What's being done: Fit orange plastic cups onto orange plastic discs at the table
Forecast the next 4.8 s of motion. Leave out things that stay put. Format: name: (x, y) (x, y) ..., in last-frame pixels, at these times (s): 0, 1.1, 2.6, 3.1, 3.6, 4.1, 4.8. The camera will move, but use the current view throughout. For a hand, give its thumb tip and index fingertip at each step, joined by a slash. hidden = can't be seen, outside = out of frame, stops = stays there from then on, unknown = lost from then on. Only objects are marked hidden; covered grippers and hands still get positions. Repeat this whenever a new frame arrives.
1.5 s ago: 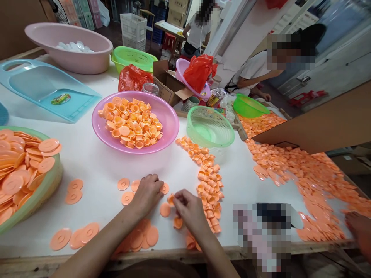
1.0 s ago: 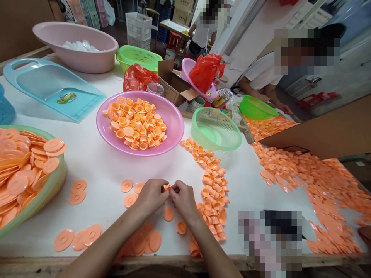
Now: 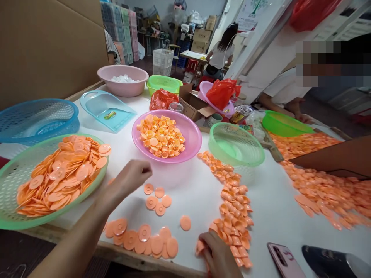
orange plastic cup: (201, 246) (184, 184) hidden hidden hidden hidden hidden
orange plastic cup: hidden hidden (220, 222) (172, 209) (167, 206) (165, 201) hidden
left hand: (151, 168)/(152, 170) (181, 183)/(183, 183) (154, 185)/(156, 178) (163, 210)/(165, 208) (164, 210)/(167, 204) (163, 204)/(162, 208) (165, 144)/(164, 138)
right hand: (205, 244)/(199, 246) (186, 183)/(186, 186) (222, 222)/(217, 218) (174, 208)/(174, 208) (172, 207)/(171, 209) (168, 206)/(167, 210) (219, 231)/(211, 227)

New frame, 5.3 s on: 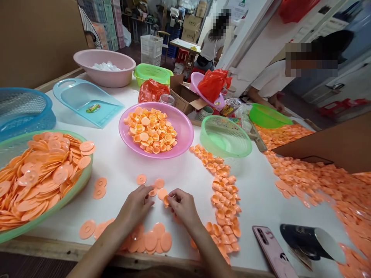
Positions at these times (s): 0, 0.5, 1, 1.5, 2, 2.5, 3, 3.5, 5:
orange plastic cup: (166, 200) (152, 192) (149, 186) hidden hidden hidden hidden hidden hidden
orange plastic cup: hidden hidden hidden (217, 200) (207, 202) (152, 203) (150, 201) (151, 196) hidden
left hand: (149, 197)/(154, 186) (150, 196)/(154, 189) (150, 189)/(149, 193) (143, 133)/(140, 128) (147, 196)/(152, 193) (148, 204)/(151, 201) (149, 203)/(152, 204) (145, 197)/(146, 203) (160, 187)/(162, 185)
right hand: (170, 196)/(170, 199) (156, 191)/(156, 193) (153, 189)/(151, 193) (218, 200)/(213, 194) (209, 196)/(207, 199) (158, 199)/(157, 202) (156, 199)/(156, 203) (151, 198)/(154, 205) (167, 184)/(167, 187)

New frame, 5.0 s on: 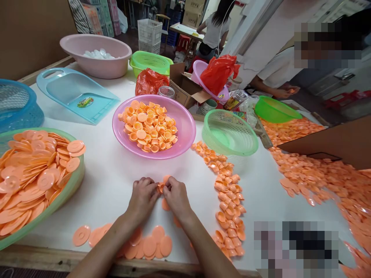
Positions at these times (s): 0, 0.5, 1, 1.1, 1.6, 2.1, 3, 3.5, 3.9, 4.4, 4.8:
orange plastic disc: hidden hidden (140, 215) (140, 215) (136, 208) (136, 199) hidden hidden hidden hidden hidden
orange plastic cup: hidden hidden (222, 218) (214, 219) (143, 204) (142, 200) hidden hidden hidden hidden hidden
orange plastic cup: hidden hidden hidden hidden (200, 199) (200, 199) (174, 239) (187, 218) (158, 202) (156, 198) (159, 202)
orange plastic disc: hidden hidden hidden hidden hidden hidden hidden (144, 197) (148, 197) (155, 198) (158, 202)
left hand: (158, 189)/(161, 186) (158, 183)/(158, 187) (152, 140)/(147, 129) (146, 156)/(145, 151) (138, 207)/(141, 203) (138, 202)/(140, 206) (115, 239)/(119, 210) (135, 204)/(138, 188) (149, 201)/(153, 200) (154, 199)/(151, 208) (156, 196)/(152, 206)
right hand: (167, 186)/(167, 190) (163, 185)/(162, 187) (226, 214)/(218, 209) (217, 213)/(212, 213) (149, 202)/(146, 206) (144, 202)/(141, 207) (179, 234)/(172, 233) (188, 214)/(185, 212) (163, 199)/(162, 201) (162, 200)/(161, 204) (175, 194)/(171, 196)

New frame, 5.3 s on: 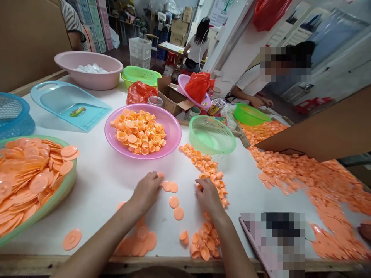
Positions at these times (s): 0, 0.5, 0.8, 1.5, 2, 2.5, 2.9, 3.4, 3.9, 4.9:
orange plastic cup: (200, 185) (192, 186) (170, 192) (154, 204) (155, 201) hidden hidden hidden hidden hidden
orange plastic disc: (150, 180) (150, 180) (150, 180) (150, 180) (150, 180) (150, 180) (149, 181) (150, 177) (148, 160) hidden
orange plastic cup: hidden hidden hidden hidden hidden (202, 194) (152, 180) (151, 177) (150, 161) hidden
orange plastic disc: hidden hidden hidden hidden hidden hidden hidden hidden (121, 208) (150, 193)
left hand: (159, 183)/(160, 187) (149, 206)/(155, 203) (148, 206)/(154, 204) (148, 204)/(153, 204) (153, 205)/(151, 209) (135, 138)/(134, 135) (146, 182)/(151, 180) (149, 177)/(152, 179) (146, 161)/(147, 160) (148, 194)/(151, 191)
right hand: (200, 187)/(195, 181) (195, 186)/(191, 179) (173, 195)/(169, 189) (158, 202)/(155, 203) (157, 202)/(152, 205) (207, 190)/(201, 189) (156, 178)/(154, 178) (154, 178)/(151, 180) (188, 174)/(185, 172) (164, 189)/(162, 190)

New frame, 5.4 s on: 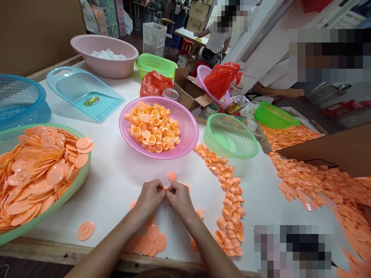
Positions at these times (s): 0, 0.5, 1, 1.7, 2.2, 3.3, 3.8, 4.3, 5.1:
orange plastic disc: hidden (150, 223) (150, 222) (163, 200) (163, 199) (162, 198) (161, 199) (164, 195) hidden
orange plastic cup: (200, 214) (201, 215) (201, 216) (199, 228) (188, 223) (162, 232) (165, 199) (165, 195) hidden
left hand: (162, 191)/(163, 193) (166, 183)/(169, 179) (145, 213)/(151, 214) (159, 201)/(163, 196) (159, 201)/(162, 194) (159, 200)/(162, 195) (161, 201)/(163, 195) (160, 197)/(162, 199) (119, 251)/(121, 256)
right hand: (169, 192)/(168, 195) (187, 194)/(180, 190) (211, 221)/(196, 207) (202, 235)/(194, 222) (198, 227)/(191, 225) (168, 225)/(162, 224) (170, 197)/(169, 200) (167, 196)/(167, 200) (183, 169)/(180, 167)

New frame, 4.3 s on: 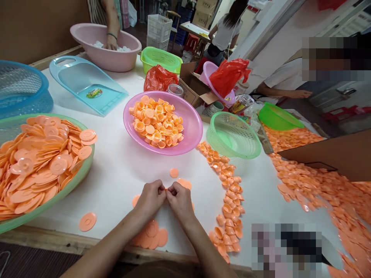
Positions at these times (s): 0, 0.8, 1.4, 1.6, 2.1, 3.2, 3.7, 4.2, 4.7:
orange plastic disc: (88, 222) (88, 222) (102, 216) (148, 199) (159, 203) (159, 203) (156, 201) (159, 194) (156, 203)
orange plastic cup: hidden hidden hidden (199, 233) hidden (166, 214) (159, 201) (160, 194) (158, 203)
left hand: (162, 191)/(163, 194) (119, 242)/(121, 247) (105, 216)/(100, 217) (147, 203)/(147, 200) (156, 203)/(158, 203) (158, 210)/(160, 207) (155, 203)/(159, 202) (160, 199)/(156, 206) (159, 203)/(155, 202)
right hand: (168, 191)/(168, 195) (188, 165)/(184, 162) (194, 225)/(189, 225) (205, 226)/(200, 228) (190, 220)/(186, 225) (172, 210)/(165, 208) (164, 200)/(164, 204) (162, 199)/(162, 204) (173, 202)/(169, 202)

